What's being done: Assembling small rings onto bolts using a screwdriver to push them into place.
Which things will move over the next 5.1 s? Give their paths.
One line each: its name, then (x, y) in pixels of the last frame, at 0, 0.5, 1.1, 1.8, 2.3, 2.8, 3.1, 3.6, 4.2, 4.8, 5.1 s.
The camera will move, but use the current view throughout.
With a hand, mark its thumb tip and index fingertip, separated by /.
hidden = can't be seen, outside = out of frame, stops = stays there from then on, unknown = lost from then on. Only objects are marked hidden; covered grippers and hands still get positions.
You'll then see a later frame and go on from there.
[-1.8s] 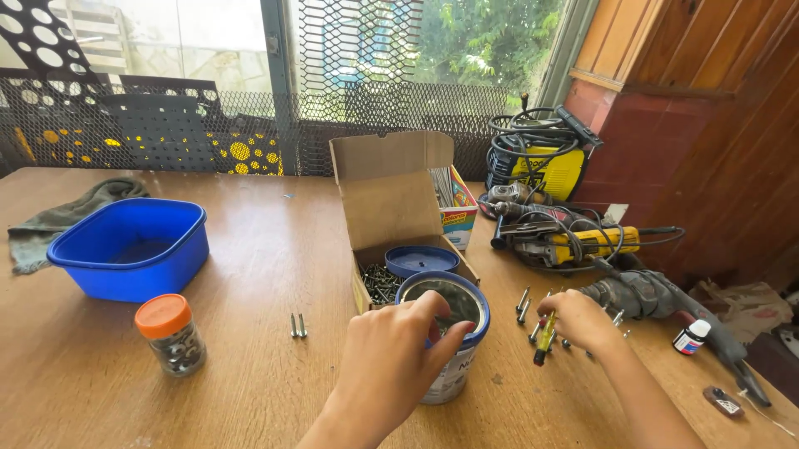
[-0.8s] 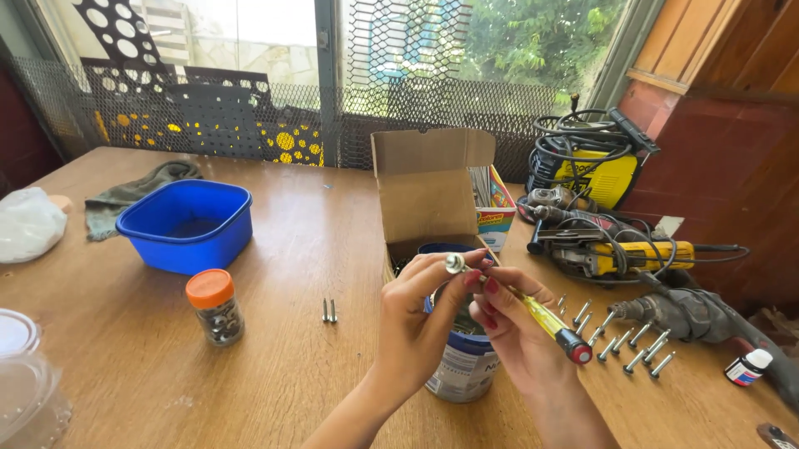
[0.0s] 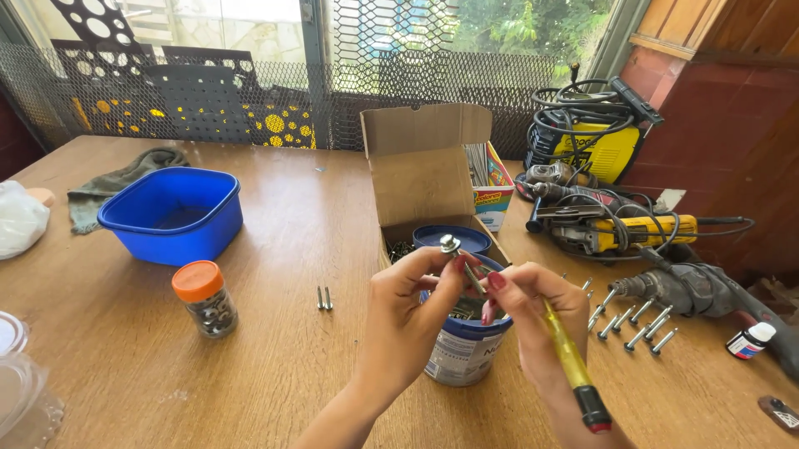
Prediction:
yellow screwdriver with black cap: (569, 360) (611, 347) (607, 350) (632, 332) (620, 333) (669, 333) (637, 335) (605, 288) (604, 302) stops
long hex-head bolt with washer: (466, 266) (479, 275) (494, 294) (511, 326) (496, 321) (466, 317) (473, 322) (486, 332) (482, 325) (477, 321) (477, 320)
left hand: (463, 261)/(478, 277) (485, 284)/(490, 267) (502, 307)/(505, 289) (509, 306)/(537, 311) (505, 292)/(511, 318) (475, 281)/(474, 307) (485, 290)/(475, 313) (495, 299)/(482, 324) (489, 293)/(471, 316) (483, 287)/(467, 311) (482, 288)/(467, 311)
right hand: (494, 280)/(487, 290) (520, 275)/(519, 255) (514, 289)/(513, 268) (539, 288)/(528, 275) (527, 290)/(516, 274) (587, 263)/(578, 242) (554, 284)/(545, 292) (547, 281)/(529, 288) (528, 284)/(527, 293) stops

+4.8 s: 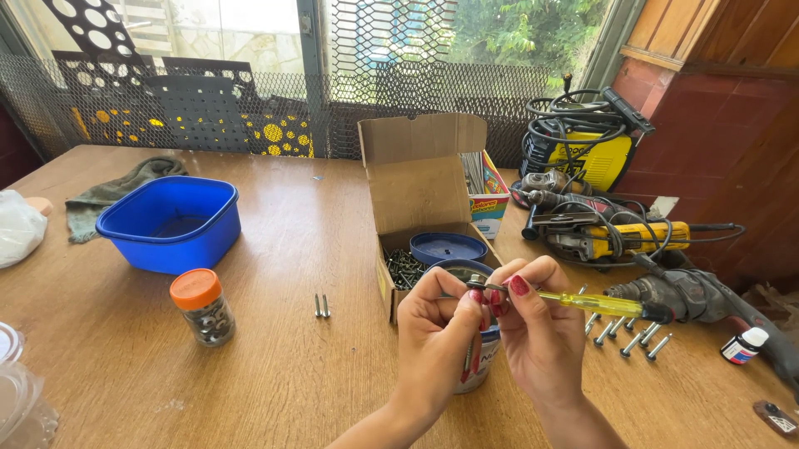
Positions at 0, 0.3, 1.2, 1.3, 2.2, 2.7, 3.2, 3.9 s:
yellow screwdriver with black cap: (589, 303) (589, 305) (602, 321) (603, 321) (608, 326) (610, 330) (612, 341) (613, 345)
long hex-head bolt with washer: (472, 324) (471, 324) (476, 323) (475, 324) (478, 319) (481, 311) stops
left hand: (477, 291)/(462, 315) (476, 292)/(462, 314) (484, 298)/(464, 322) (484, 298)/(464, 320) (484, 301)/(466, 321) (493, 303)/(469, 324) (494, 313)/(469, 330) (497, 314)/(471, 331)
right hand: (516, 283)/(515, 296) (517, 287)/(517, 296) (518, 297)/(520, 302) (518, 297)/(522, 302) (521, 299)/(527, 304) (522, 302)/(528, 307) (525, 310)/(526, 316) (524, 312)/(526, 318)

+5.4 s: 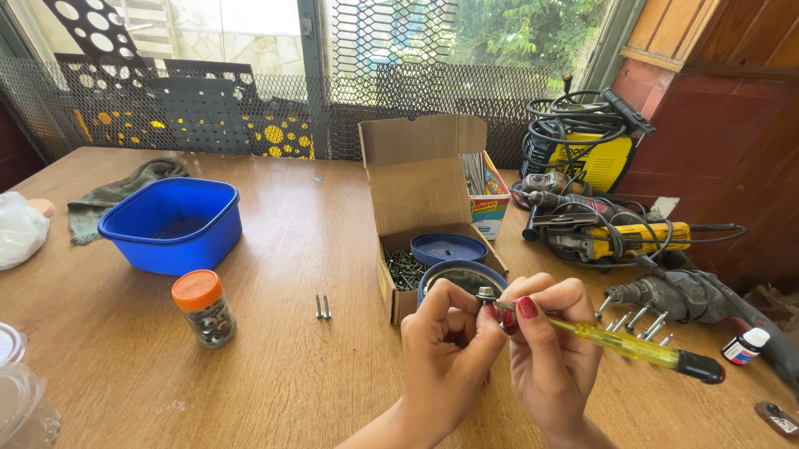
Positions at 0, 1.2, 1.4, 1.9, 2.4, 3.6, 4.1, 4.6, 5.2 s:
yellow screwdriver with black cap: (615, 342) (616, 336) (617, 341) (619, 352) (621, 364) (589, 370) (589, 370) (598, 352) (602, 361)
long hex-head bolt with washer: (484, 306) (490, 306) (490, 307) (489, 308) (491, 313) (480, 298) (469, 293) (471, 307) (471, 317)
left hand: (495, 310)/(472, 331) (494, 311)/(477, 330) (496, 309)/(481, 330) (498, 311)/(477, 330) (503, 319)/(478, 339) (486, 296)/(494, 309) (468, 289)/(496, 305) (487, 299)/(486, 320) (487, 299)/(481, 328)
right hand: (526, 307)/(532, 314) (536, 304)/(540, 313) (537, 307)/(541, 316) (536, 314)/(539, 324) (535, 322)/(539, 328) (518, 315)/(528, 305) (516, 316)/(524, 307) (516, 318)/(522, 310) (518, 323)/(522, 317)

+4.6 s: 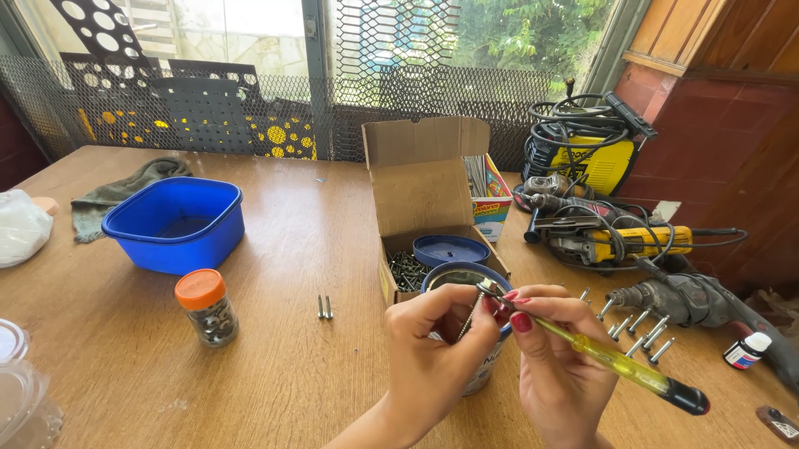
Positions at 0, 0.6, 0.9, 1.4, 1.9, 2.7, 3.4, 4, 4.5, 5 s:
yellow screwdriver with black cap: (603, 355) (607, 364) (609, 363) (612, 363) (618, 375) (609, 357) (610, 363) (610, 362) (612, 363) (618, 370)
long hex-head bolt with washer: (474, 309) (475, 319) (476, 321) (486, 311) (497, 309) (476, 321) (491, 314) (489, 314) (493, 310) (499, 308)
left hand: (491, 301)/(490, 322) (491, 301)/(485, 330) (495, 303)/(485, 329) (498, 308)/(486, 300) (512, 325)/(485, 293) (492, 306)/(492, 303) (503, 313)/(486, 300) (499, 313)/(484, 299) (506, 312)/(485, 300) (509, 317)/(487, 302)
right hand: (520, 320)/(526, 312) (522, 325)/(526, 320) (522, 325)/(529, 322) (521, 324)/(529, 318) (518, 327)/(526, 323) (527, 329)/(532, 324) stops

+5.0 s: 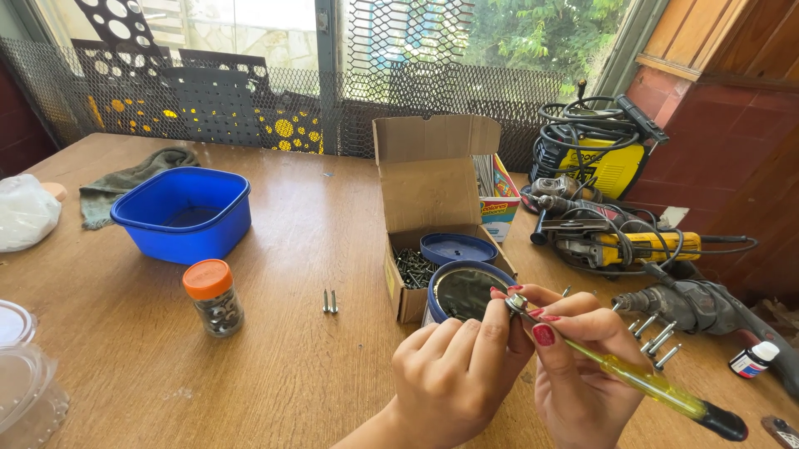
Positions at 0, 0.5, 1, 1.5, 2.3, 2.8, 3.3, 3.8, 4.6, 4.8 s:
yellow screwdriver with black cap: (633, 375) (633, 376) (634, 375) (631, 379) (632, 353) (629, 349) (640, 367) (631, 369) (628, 374) (627, 375)
long hex-head bolt with washer: (513, 309) (515, 310) (518, 310) (527, 316) (524, 321) (527, 323) (513, 321) (507, 317) (498, 332) (498, 333)
left hand: (523, 319)/(501, 302) (525, 322)/(501, 301) (525, 321)/(503, 304) (537, 340)/(510, 307) (523, 321)/(521, 316) (536, 338)/(548, 349) (520, 333)/(514, 347) (514, 332)/(515, 347) (520, 324)/(522, 327) (517, 326)/(518, 337)
right hand: (545, 331)/(551, 330) (546, 333)/(554, 332) (547, 334)/(552, 331) (548, 333)/(554, 336) (546, 316)/(557, 305) (550, 322)/(559, 309) (563, 346)/(563, 330) (552, 343)/(555, 334) stops

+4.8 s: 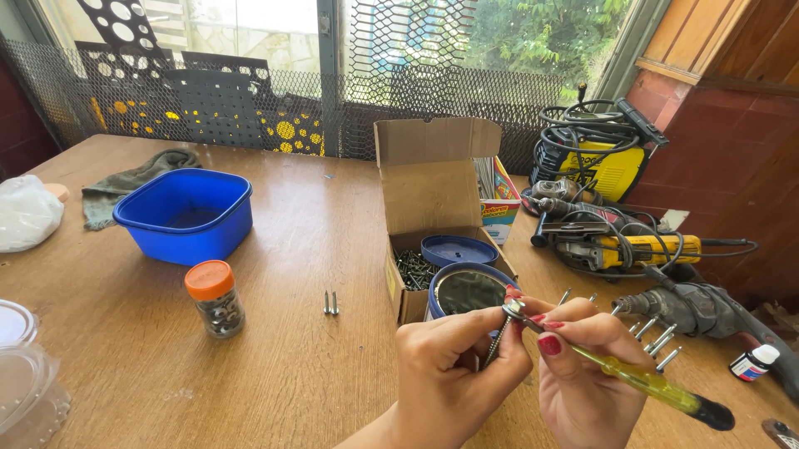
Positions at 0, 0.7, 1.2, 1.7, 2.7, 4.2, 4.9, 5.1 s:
yellow screwdriver with black cap: (629, 375) (632, 378) (632, 379) (628, 378) (629, 380) (649, 374) (634, 369) (632, 365)
long hex-head bolt with washer: (501, 333) (498, 334) (498, 334) (496, 334) (495, 332) (527, 324) (530, 330) (519, 351)
left hand: (519, 327)/(520, 338) (517, 319)/(503, 355) (519, 319)/(516, 333) (519, 318)/(525, 311) (518, 317)/(511, 325) (530, 331)/(514, 322) (536, 331)/(519, 322) (534, 342)/(531, 342)
right hand: (551, 343)/(555, 337) (547, 345)/(558, 337) (547, 343)/(556, 335) (542, 344)/(554, 334) (538, 342)/(552, 334) (558, 325)/(569, 324) (544, 328)/(561, 314) (546, 324)/(561, 310)

